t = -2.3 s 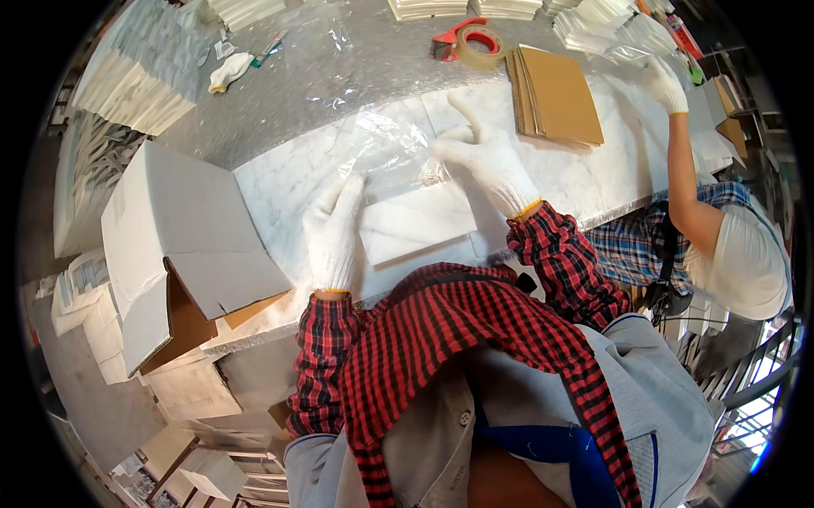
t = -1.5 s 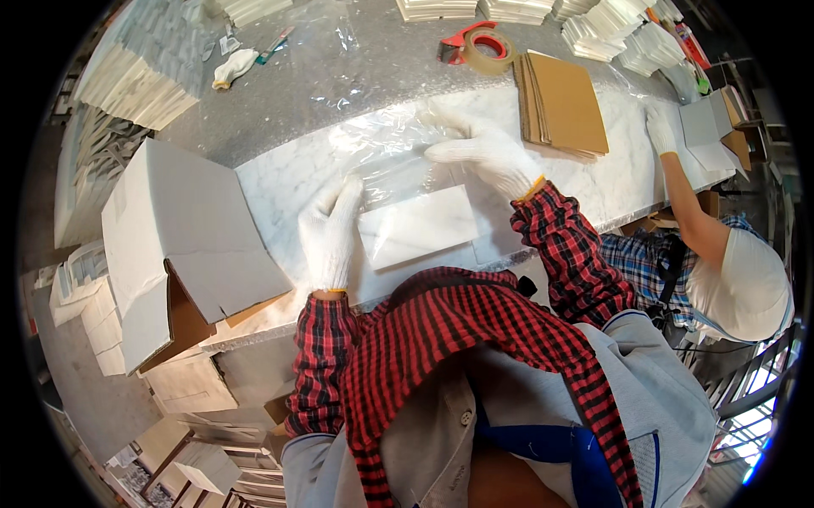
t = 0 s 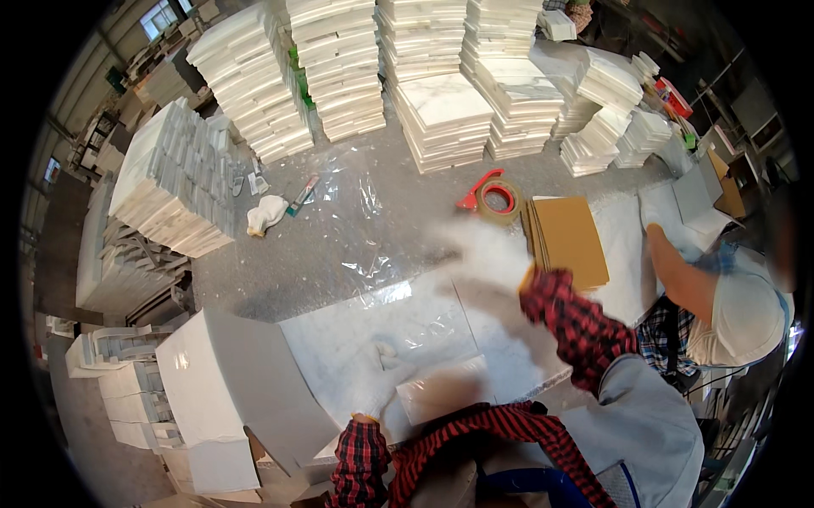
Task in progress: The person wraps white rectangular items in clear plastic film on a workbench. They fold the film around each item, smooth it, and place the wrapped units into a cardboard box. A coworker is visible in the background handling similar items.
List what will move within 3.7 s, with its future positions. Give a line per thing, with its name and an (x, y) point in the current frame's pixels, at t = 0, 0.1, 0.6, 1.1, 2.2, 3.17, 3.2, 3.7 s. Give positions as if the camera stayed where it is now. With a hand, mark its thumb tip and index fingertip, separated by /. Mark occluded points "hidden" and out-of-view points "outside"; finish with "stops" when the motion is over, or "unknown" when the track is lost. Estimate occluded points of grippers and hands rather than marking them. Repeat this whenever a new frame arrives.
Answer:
white marble tile: (453, 109) (453, 109) (451, 112) (452, 113) (441, 392) (446, 385) stops
clear plastic film sheet: (420, 345) (420, 349) (430, 347) (429, 350) (421, 333) (411, 332) (412, 332) (446, 407)
left hand: (410, 367)/(394, 356) (410, 370)/(393, 358) (416, 371)/(397, 358) (412, 372)/(400, 356) (411, 352)/(398, 343) (392, 349)/(377, 344) (392, 350)/(376, 345) (406, 429)/(404, 435)
right hand: (446, 270)/(440, 232) (443, 177)/(458, 130) (459, 122)/(483, 98) (458, 134)/(443, 94) (454, 403)/(425, 374) (438, 337)/(419, 315) (438, 338)/(417, 316) (497, 410)/(491, 408)

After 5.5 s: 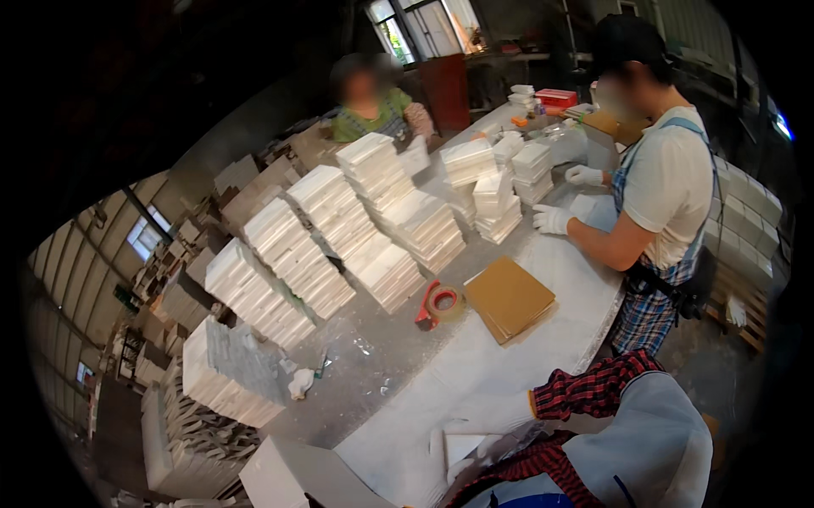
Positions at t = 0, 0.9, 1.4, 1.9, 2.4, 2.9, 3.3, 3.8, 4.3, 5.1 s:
stack of white marble tiles: (473, 444) (475, 439) (465, 442) (472, 442) (453, 440) (451, 440) (447, 442) (442, 443) outside outside
white marble tile: (473, 442) (472, 437) (463, 439) (471, 440) (453, 440) (451, 440) (447, 442) (443, 442) outside outside
clear plastic film sheet: (483, 450) (482, 448) (467, 445) (471, 440) (453, 440) (451, 440) (447, 443) (441, 444) outside outside
left hand: (458, 447)/(451, 434) (473, 454)/(436, 422) (423, 452)/(407, 452) (469, 456)/(437, 450) (467, 466)/(411, 444) (439, 454)/(406, 444) (448, 450)/(415, 442) outside/(428, 501) outside (273, 456)/(264, 427)
right hand: (473, 449)/(441, 424) (489, 449)/(453, 428) (467, 413)/(473, 399) (481, 438)/(475, 412) (480, 448)/(460, 409) (473, 421)/(469, 399) (463, 459)/(413, 438) (465, 458)/(420, 431) (526, 503)/(498, 501) outside

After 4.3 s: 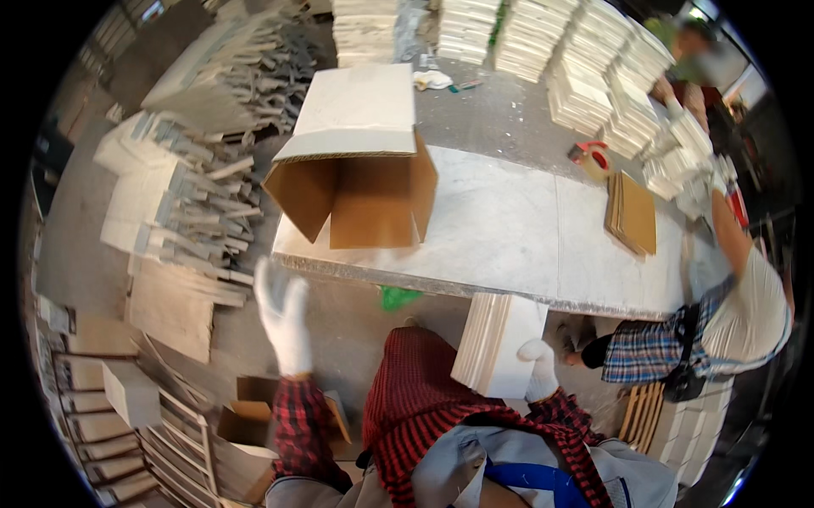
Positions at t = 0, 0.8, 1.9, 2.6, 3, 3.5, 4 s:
stack of white marble tiles: (500, 345) (389, 267) hidden hidden hidden hidden hidden
white marble tile: (504, 345) (390, 269) hidden hidden hidden hidden hidden
clear plastic film sheet: (500, 345) (389, 267) hidden hidden hidden hidden hidden
left hand: (297, 282)/(266, 259) (385, 83)/(397, 60) (393, 88)/(406, 64) (393, 89)/(406, 64) (387, 88)/(399, 61) (388, 91)/(400, 62) (175, 122)/(173, 113)
right hand: (522, 351)/(494, 326) (399, 285)/(403, 250) (373, 199)/(382, 192) (362, 158)/(372, 174) (352, 165)/(361, 177) (350, 190)/(357, 192) (474, 280)/(458, 272)

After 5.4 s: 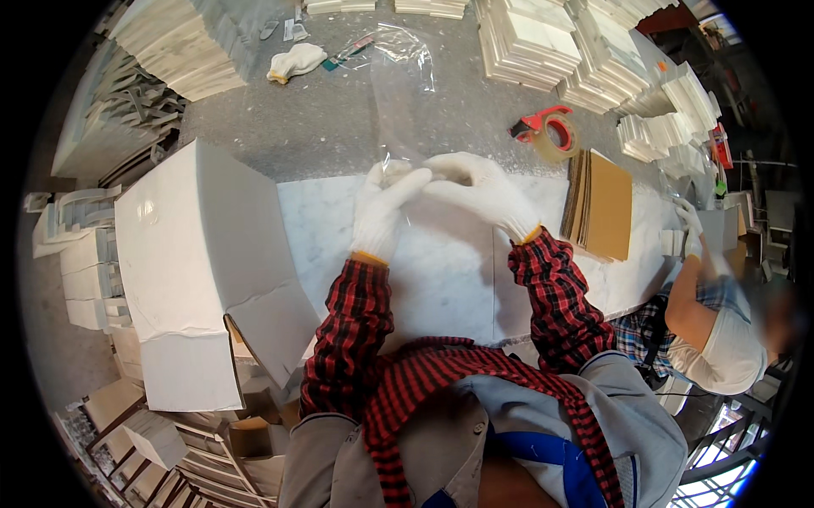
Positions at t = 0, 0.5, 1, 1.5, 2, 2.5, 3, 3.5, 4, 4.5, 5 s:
clear plastic film sheet: (401, 121) (465, 104) (431, 166) (426, 225) (457, 309) (419, 265) (420, 279) (410, 271) (418, 266) (446, 288) (436, 279)
left hand: (419, 170)/(411, 165) (328, 114)/(331, 120) outside (338, 72)/(307, 78) (427, 279)/(433, 270) (433, 303)/(420, 274) (427, 329)/(422, 295) (414, 308)/(395, 277) (397, 280)/(373, 252) (426, 292)/(406, 253) (415, 247)/(381, 213)
right hand: (430, 193)/(430, 175) (598, 105)/(585, 94) (497, 322)/(490, 328) (505, 306)/(500, 312) (522, 375)/(515, 378) (437, 383)/(440, 381) (477, 372)/(474, 364) (448, 292)/(456, 242) (445, 254)/(461, 230) (482, 268)/(488, 267) (470, 237)/(480, 225)

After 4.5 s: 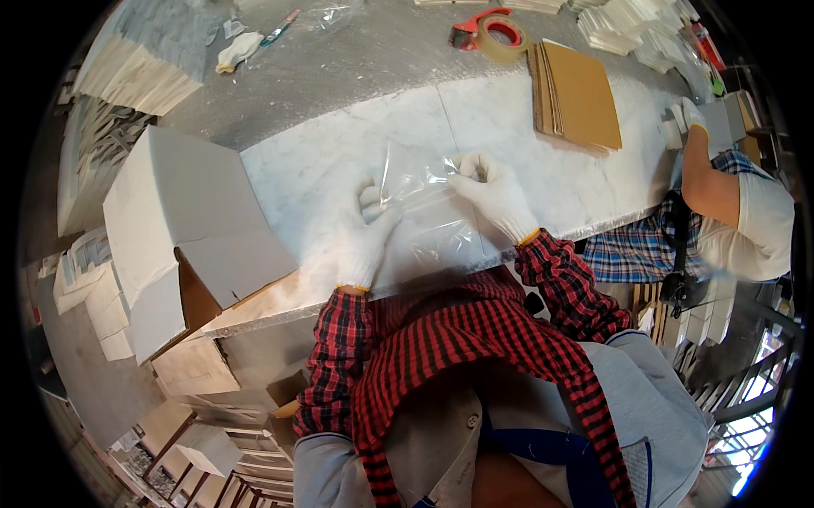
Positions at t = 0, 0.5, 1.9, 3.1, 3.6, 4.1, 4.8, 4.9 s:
clear plastic film sheet: (424, 210) (414, 204) (418, 194) (397, 195) (391, 206) (399, 183) stops
left hand: (396, 212)/(371, 180) (374, 170)/(338, 150) (418, 228)/(394, 190) (402, 282)/(398, 265) (381, 302)/(372, 291) (414, 188)/(408, 151) (417, 198)/(407, 164) (417, 198)/(407, 165)
right hand: (449, 175)/(460, 176) (433, 149)/(441, 136) (457, 162)/(460, 139) (429, 280)/(408, 239) (432, 275)/(411, 242) (450, 212)/(432, 182) outside outside

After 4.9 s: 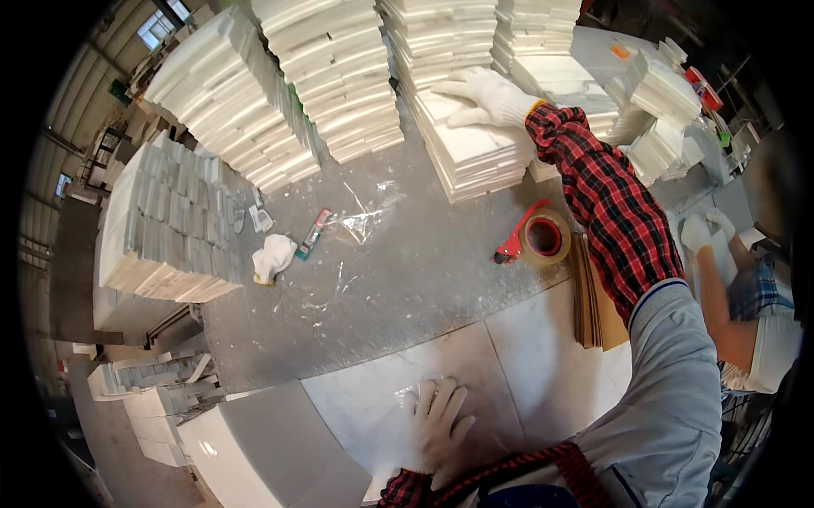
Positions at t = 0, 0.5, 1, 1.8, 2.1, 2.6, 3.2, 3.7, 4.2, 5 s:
clear plastic film sheet: (445, 413) (445, 413) (445, 413) (445, 413) (445, 413) (445, 413) (445, 413) (451, 410) (451, 402) (468, 456)
white marble tile: (460, 103) (462, 97) (487, 439) (467, 443) (467, 444) (464, 444) (466, 440) (464, 440) (465, 437) (461, 430)
left hand: (471, 418)/(461, 390) (469, 419)/(460, 390) (454, 409)/(460, 384) (427, 385)/(395, 342) (424, 386)/(395, 344) (422, 387)/(392, 352) (423, 389)/(405, 382) (423, 389)/(401, 361) (419, 388)/(415, 376) (436, 477)/(439, 472)
right hand: (451, 125)/(437, 88) (452, 120)/(439, 79) (496, 450)/(466, 420) (461, 460)/(442, 431) (461, 458)/(441, 434) (451, 459)/(432, 433) (449, 455)/(430, 433) (449, 457)/(430, 433) (451, 460)/(431, 433) (504, 441)/(502, 440)

